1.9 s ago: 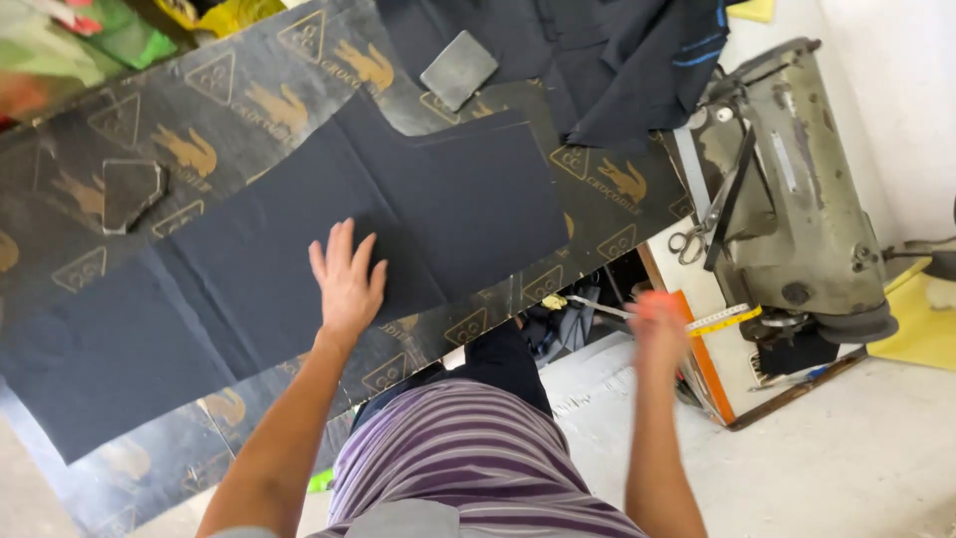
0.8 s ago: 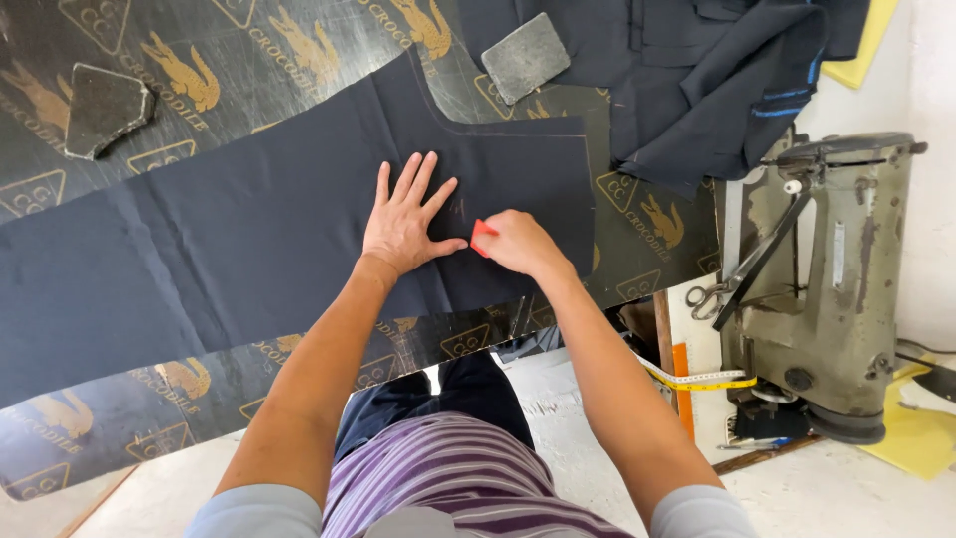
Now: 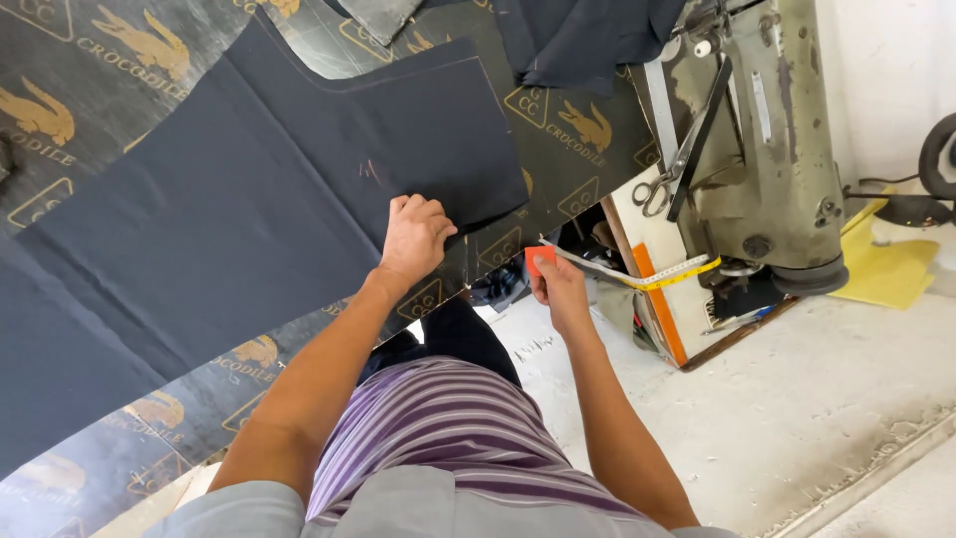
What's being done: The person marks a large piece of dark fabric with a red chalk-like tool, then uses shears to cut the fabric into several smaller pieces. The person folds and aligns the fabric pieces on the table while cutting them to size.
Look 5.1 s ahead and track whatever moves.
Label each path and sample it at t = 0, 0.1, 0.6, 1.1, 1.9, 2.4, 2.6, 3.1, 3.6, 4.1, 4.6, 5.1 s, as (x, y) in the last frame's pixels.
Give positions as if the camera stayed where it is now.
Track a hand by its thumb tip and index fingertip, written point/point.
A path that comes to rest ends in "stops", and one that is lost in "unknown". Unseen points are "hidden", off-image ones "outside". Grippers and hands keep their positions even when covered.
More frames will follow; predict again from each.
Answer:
red tailor's chalk: (539, 263) (538, 265) (511, 264) (390, 166) (459, 160) (581, 132) (575, 143) stops
dark trouser-leg fabric panel: (224, 224) (225, 225) (223, 227) (214, 222) (196, 229) (195, 231) (174, 244) (220, 250) (218, 221) (313, 188) (161, 240) outside
left hand: (459, 230)/(447, 233) (458, 229)/(446, 234) (436, 203)/(429, 211) (393, 207)/(372, 134) (373, 192)/(343, 113) (277, 86)/(273, 84) (468, 195)/(448, 173) (6, 400)/outside (155, 274)/(106, 257) (228, 249)/(224, 257) (117, 261)/(117, 244) outside
right hand: (536, 256)/(535, 276) (532, 260)/(531, 278) (504, 262)/(503, 284) (379, 170)/(396, 180) (447, 157)/(455, 158) (576, 125)/(596, 111) (497, 98)/(487, 132) (500, 147)/(527, 119) (431, 171)/(465, 156) (429, 165)/(457, 145) (234, 321)/(208, 289) (420, 266)/(413, 250)

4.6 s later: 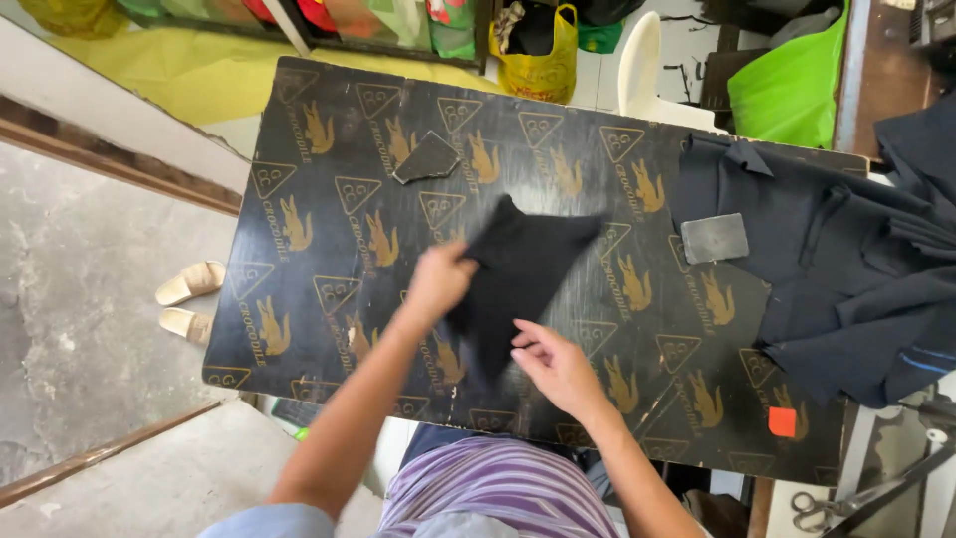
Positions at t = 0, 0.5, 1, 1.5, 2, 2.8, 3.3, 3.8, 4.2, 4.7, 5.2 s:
red tailor's chalk: (783, 421) (783, 421) (798, 419) (819, 440) (825, 444) (863, 445) stops
dark trouser-leg fabric panel: (515, 276) (340, 121) (363, 183) stops
dark fabric with blue selvedge: (836, 269) (836, 269) (836, 269) (836, 269) (845, 266) (751, 323) (755, 314) (776, 316) stops
metal shears: (829, 508) (829, 508) (829, 508) (829, 508) (827, 506) (823, 502) (816, 504) (671, 428) (669, 401) (669, 387) (664, 352)
gray rectangular stone weight: (714, 238) (714, 238) (714, 238) (664, 230) (599, 192) stops
left hand: (471, 265)/(475, 255) (333, 160)/(334, 132) (676, 333)/(688, 305) (660, 254)/(668, 216) (783, 263)/(804, 230) (568, 330)/(571, 297) (619, 319)/(621, 288) (638, 324)/(623, 288) stops
right hand: (518, 355)/(517, 324) (621, 414)/(617, 397) (758, 423)/(781, 408) (808, 440)/(819, 428) (813, 437)/(844, 429) (804, 494)/(843, 498) (827, 483)/(821, 492) (669, 457)/(681, 479) (670, 420)/(658, 428) (656, 412)/(664, 422) (650, 370)/(654, 382)

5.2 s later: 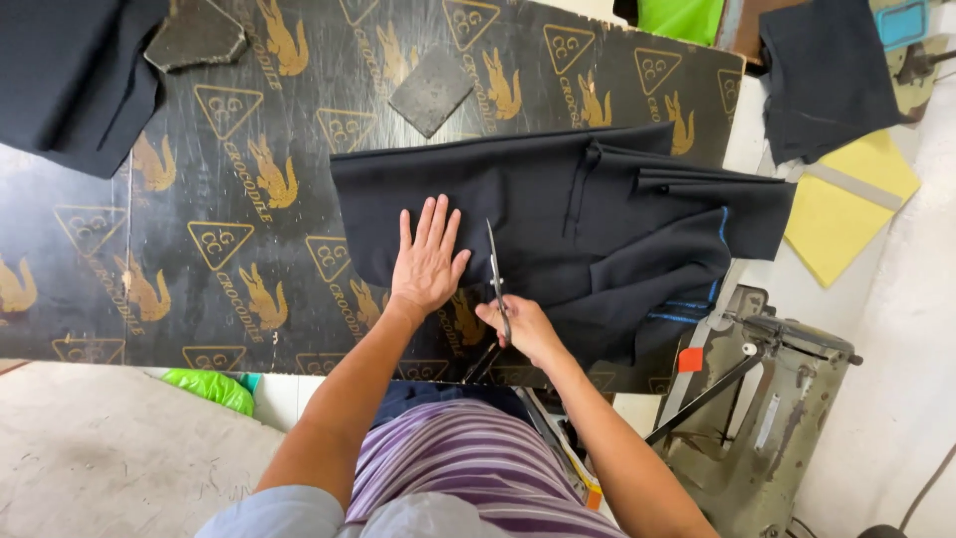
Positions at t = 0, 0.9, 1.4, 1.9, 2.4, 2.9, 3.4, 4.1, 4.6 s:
red tailor's chalk: (690, 360) (690, 360) (690, 360) (690, 360) (690, 360) (688, 352) (688, 350) (243, 222) (268, 270)
metal shears: (497, 284) (489, 227) (482, 195) (518, 207) stops
small dark fabric piece: hidden hidden hidden (336, 226) (336, 237) (315, 241) (309, 244) (323, 229) (254, 237)
left hand: (470, 252)/(459, 211) (450, 206)/(447, 173) (450, 211)/(446, 176) (400, 282)/(379, 276) (367, 289)/(360, 292) (335, 299)/(336, 299) (254, 242)/(234, 214) (247, 219)/(233, 210) (266, 332)/(265, 329)
right hand: (475, 306)/(487, 316) (462, 247)/(481, 263) (457, 214)/(476, 230) (502, 255)/(530, 225) (389, 290)/(405, 285) (660, 338)/(678, 349) (683, 339)/(697, 354) (254, 233)/(267, 231) (273, 273)/(271, 267)

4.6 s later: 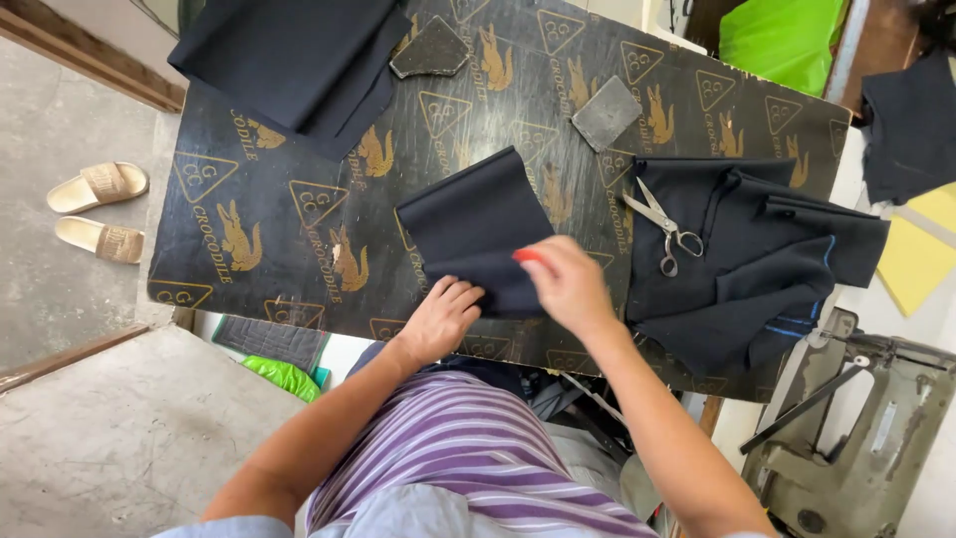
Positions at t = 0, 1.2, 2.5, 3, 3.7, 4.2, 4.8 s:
red tailor's chalk: (527, 257) (583, 232) (629, 269) stops
small dark fabric piece: (478, 232) (521, 216) (556, 179) (456, 190) (470, 230) (466, 236) (421, 246)
small dark fabric piece: hidden (488, 291) (456, 274) (604, 265) stops
left hand: (481, 315)/(475, 314) (486, 184)/(484, 176) (453, 113)/(461, 106) (459, 238)/(443, 236) (447, 237)/(446, 248) (481, 249)/(476, 256) (386, 226)/(374, 218)
right hand: (523, 260)/(520, 256) (576, 233)/(585, 223) (494, 297)/(506, 262) (629, 303)/(664, 277) (476, 263)/(476, 275) (469, 274)/(482, 295) (505, 296)/(508, 311)

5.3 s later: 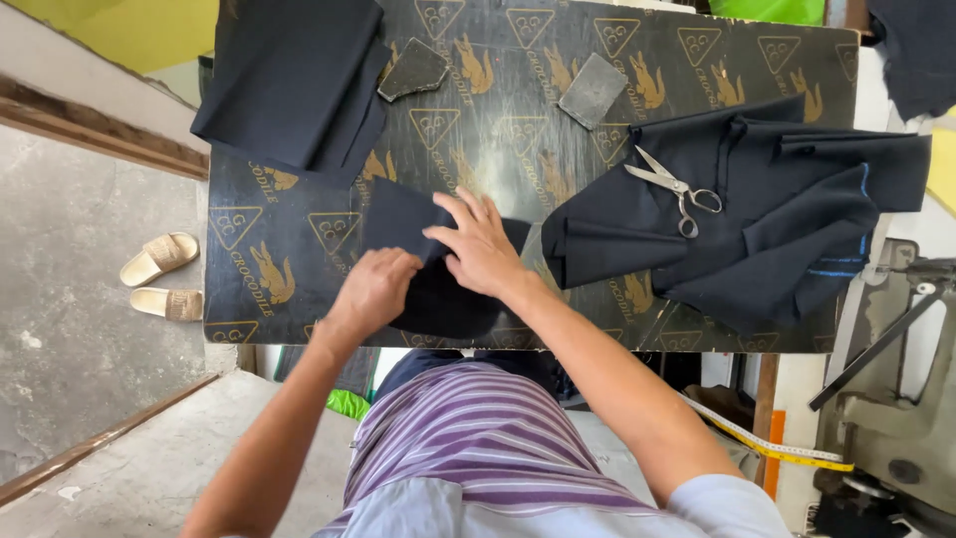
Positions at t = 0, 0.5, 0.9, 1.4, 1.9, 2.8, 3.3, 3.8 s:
small dark fabric piece: (433, 262) (503, 154) (469, 224) (440, 206) (430, 202) stops
small dark fabric piece: (612, 236) (612, 236) (612, 236) (598, 237) (631, 262) (572, 248) (590, 267) (578, 231)
left hand: (415, 273)/(415, 270) (459, 146)/(471, 149) (435, 250)/(439, 228) (525, 242)/(522, 226) (603, 306)/(606, 304) (468, 193)/(450, 173) (564, 290)/(562, 284) (551, 164)/(552, 173)
right hand: (450, 259)/(429, 234) (540, 229)/(534, 212) (528, 276)/(527, 265) (607, 261)/(607, 251) (609, 281)/(607, 279) (651, 319)/(648, 318) (651, 349)/(677, 337) (608, 244)/(619, 240)

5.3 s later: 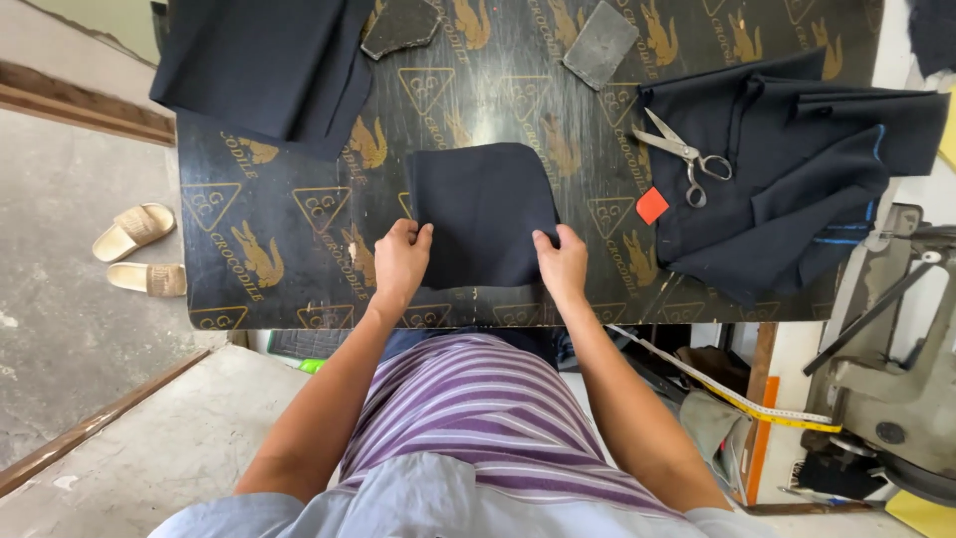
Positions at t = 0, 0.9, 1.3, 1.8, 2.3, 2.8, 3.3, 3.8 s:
small dark fabric piece: (481, 214) (481, 212) (478, 212) (474, 189) stops
dark fabric scrap: (935, 37) (935, 37) (935, 37) (935, 37) (935, 37) (935, 37) outside outside
left hand: (429, 228)/(420, 231) (420, 239)/(415, 239) (417, 240)/(412, 239) (512, 236)/(510, 196) (514, 251)/(515, 201) (775, 173)/(787, 149) (874, 156)/(883, 138) outside
right hand: (536, 233)/(547, 231) (534, 228)/(547, 223) (533, 227)/(545, 227) (544, 239)/(560, 203) (642, 253)/(648, 237) (922, 101)/(928, 89) (943, 35)/(938, 42) outside

